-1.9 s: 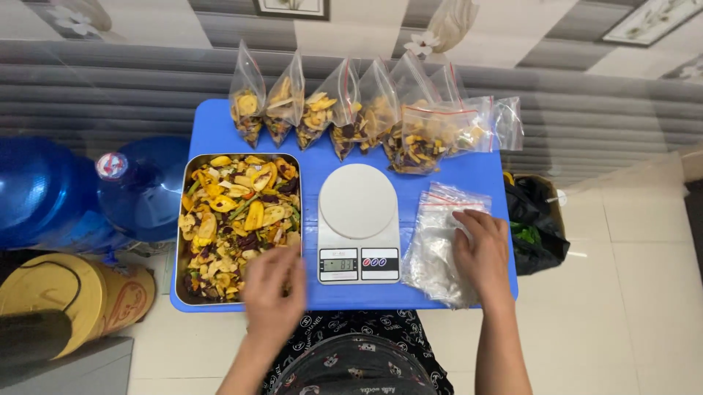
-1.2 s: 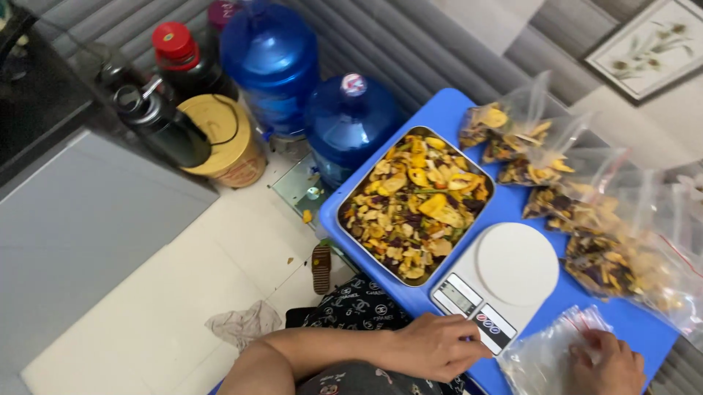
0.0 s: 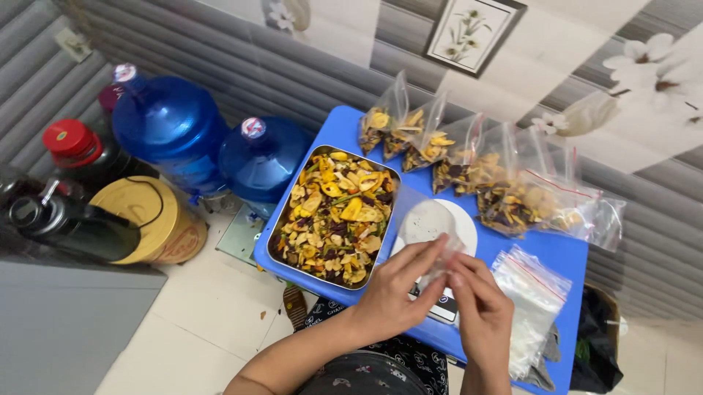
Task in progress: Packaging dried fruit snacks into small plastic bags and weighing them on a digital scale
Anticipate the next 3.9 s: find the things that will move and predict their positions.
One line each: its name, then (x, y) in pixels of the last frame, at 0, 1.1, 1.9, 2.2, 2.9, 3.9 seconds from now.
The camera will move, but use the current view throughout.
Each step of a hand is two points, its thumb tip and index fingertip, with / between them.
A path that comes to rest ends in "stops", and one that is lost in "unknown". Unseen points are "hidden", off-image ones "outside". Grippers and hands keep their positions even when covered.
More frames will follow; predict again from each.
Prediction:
small clear zip bag with red seal: (433, 239) (439, 241) (441, 254) (444, 256) (448, 250) (447, 251)
left hand: (442, 281)/(447, 236) (418, 257)/(439, 243) (427, 280)/(438, 272) (427, 285)/(439, 273) (427, 277)/(435, 273) (433, 279)/(437, 263)
right hand: (455, 281)/(447, 270) (419, 272)/(435, 250) (426, 291)/(441, 256) (428, 294)/(445, 258) (425, 293)/(442, 256) (431, 290)/(432, 274)

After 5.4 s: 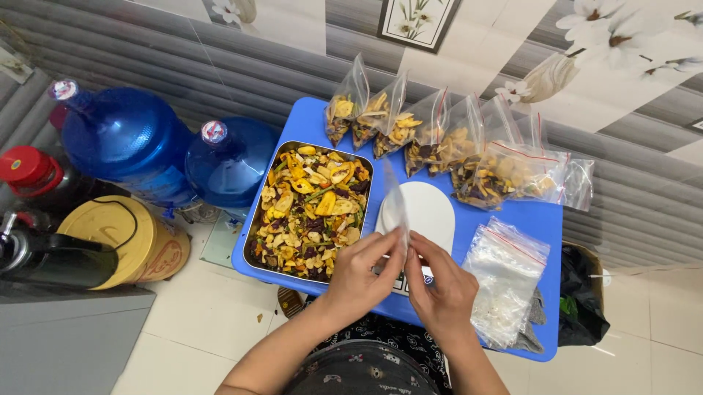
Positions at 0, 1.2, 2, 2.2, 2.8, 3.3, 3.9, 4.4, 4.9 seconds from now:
small clear zip bag with red seal: (395, 214) (359, 202) (270, 220) (276, 217) (301, 214) (306, 217) (270, 213) (269, 214) (292, 213)
left hand: (399, 250)/(406, 229) (385, 273)/(371, 222) (279, 248)/(239, 186) (283, 244)/(247, 186) (299, 241)/(276, 184) (322, 246)/(292, 186) (293, 233)/(247, 182) (295, 236)/(246, 182) (309, 240)/(269, 187)
right hand: (411, 253)/(416, 239) (390, 213)/(368, 167) (343, 221)/(336, 197) (337, 217)/(328, 196) (344, 196)/(340, 193) (330, 212)/(325, 208) (346, 225)/(339, 207) (338, 240)/(334, 219) (341, 225)/(341, 198)

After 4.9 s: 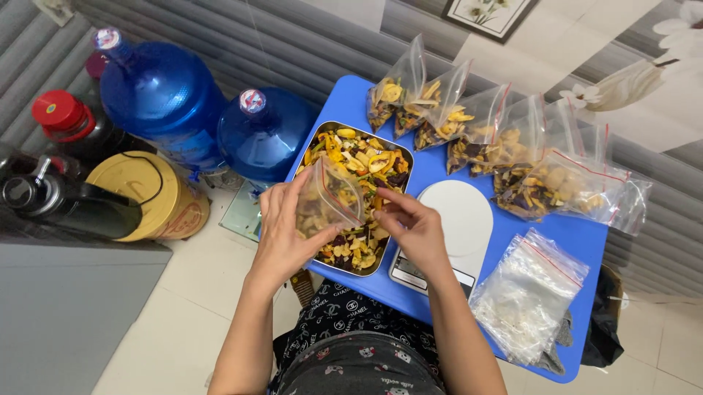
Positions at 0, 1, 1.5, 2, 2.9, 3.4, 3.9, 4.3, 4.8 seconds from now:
small clear zip bag with red seal: (327, 200) (340, 209) (302, 206) (310, 205) (340, 205) (300, 201) (309, 200) (330, 193) (335, 201)
left hand: (341, 231)/(307, 169) (343, 233)/(327, 176) (325, 229)/(284, 169) (331, 227)/(292, 167) (348, 232)/(330, 170) (324, 221)/(276, 161) (328, 221)/(283, 163) (338, 216)/(306, 158) (341, 223)/(319, 163)
right hand: (375, 219)/(379, 191) (381, 191)/(372, 177) (384, 168)/(383, 154) (374, 182)/(380, 175) (350, 216)/(345, 214) (402, 175)/(396, 163) (389, 173)/(389, 159) (389, 174)/(397, 162) (350, 206)/(343, 197)

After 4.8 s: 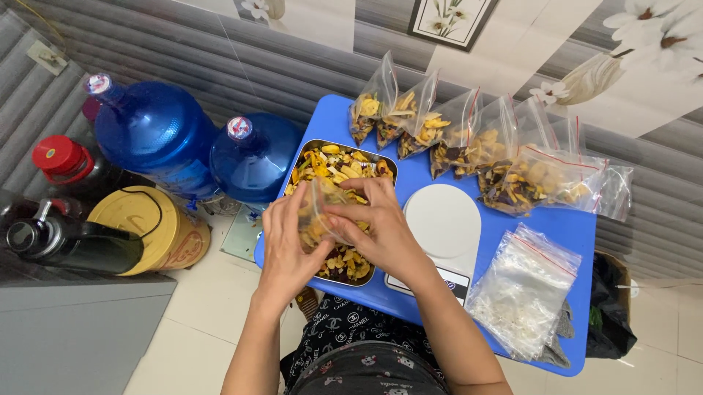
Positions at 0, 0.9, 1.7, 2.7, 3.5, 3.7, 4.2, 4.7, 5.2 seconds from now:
small clear zip bag with red seal: (322, 216) (285, 217) (298, 214) (318, 220) (295, 215) (282, 216) (295, 217) (306, 214) (317, 211)
left hand: (330, 236)/(303, 181) (309, 232)/(259, 186) (315, 232)/(274, 183) (336, 241)/(310, 186) (313, 234)/(268, 187) (305, 233)/(256, 188) (313, 235)/(267, 189) (321, 233)/(279, 183) (327, 234)/(292, 181)
right hand: (335, 220)/(327, 212) (335, 244)/(331, 223) (343, 229)/(343, 213) (342, 215)/(329, 191) (356, 200)/(344, 185) (334, 243)/(336, 198) (336, 236)/(332, 212) (347, 225)/(344, 206) (365, 217)/(358, 193)

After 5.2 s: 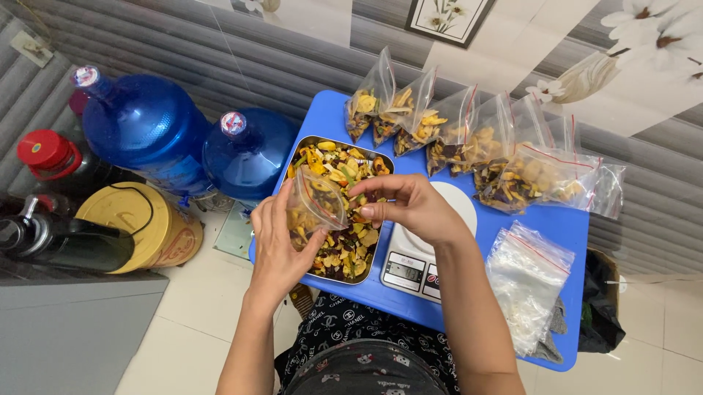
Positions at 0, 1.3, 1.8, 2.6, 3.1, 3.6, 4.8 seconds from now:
small clear zip bag with red seal: (315, 207) (309, 217) (286, 215) (291, 217) (295, 216) (317, 214) (286, 215)
left hand: (325, 231)/(290, 177) (329, 232)/(289, 179) (314, 232)/(254, 183) (315, 234)/(264, 186) (317, 236)/(269, 186) (329, 235)/(294, 179) (312, 233)/(260, 184)
right hand: (364, 213)/(357, 189) (332, 217)/(311, 216) (331, 233)/(333, 203) (330, 235)/(324, 219) (337, 226)/(335, 213) (338, 215)/(335, 193) (334, 253)/(332, 212)

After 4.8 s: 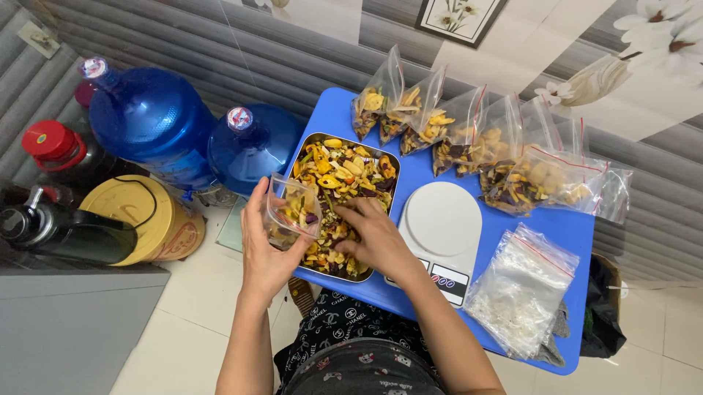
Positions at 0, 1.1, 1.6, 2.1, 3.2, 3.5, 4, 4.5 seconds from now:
small clear zip bag with red seal: (291, 212) (301, 214) (319, 211) (323, 217) (291, 212) (291, 212) (294, 212) (300, 211)
left hand: (317, 231)/(266, 180) (322, 233)/(276, 182) (331, 232)/(298, 177) (339, 239)/(317, 182) (320, 231)/(268, 178) (319, 230)/(269, 179) (319, 230)/(272, 180) (322, 231)/(278, 180)
right hand: (338, 251)/(337, 210) (349, 228)/(344, 215) (352, 212)/(349, 193) (334, 222)/(324, 214) (342, 233)/(338, 209) (336, 229)/(332, 209) (364, 231)/(356, 221) (350, 244)/(348, 214)

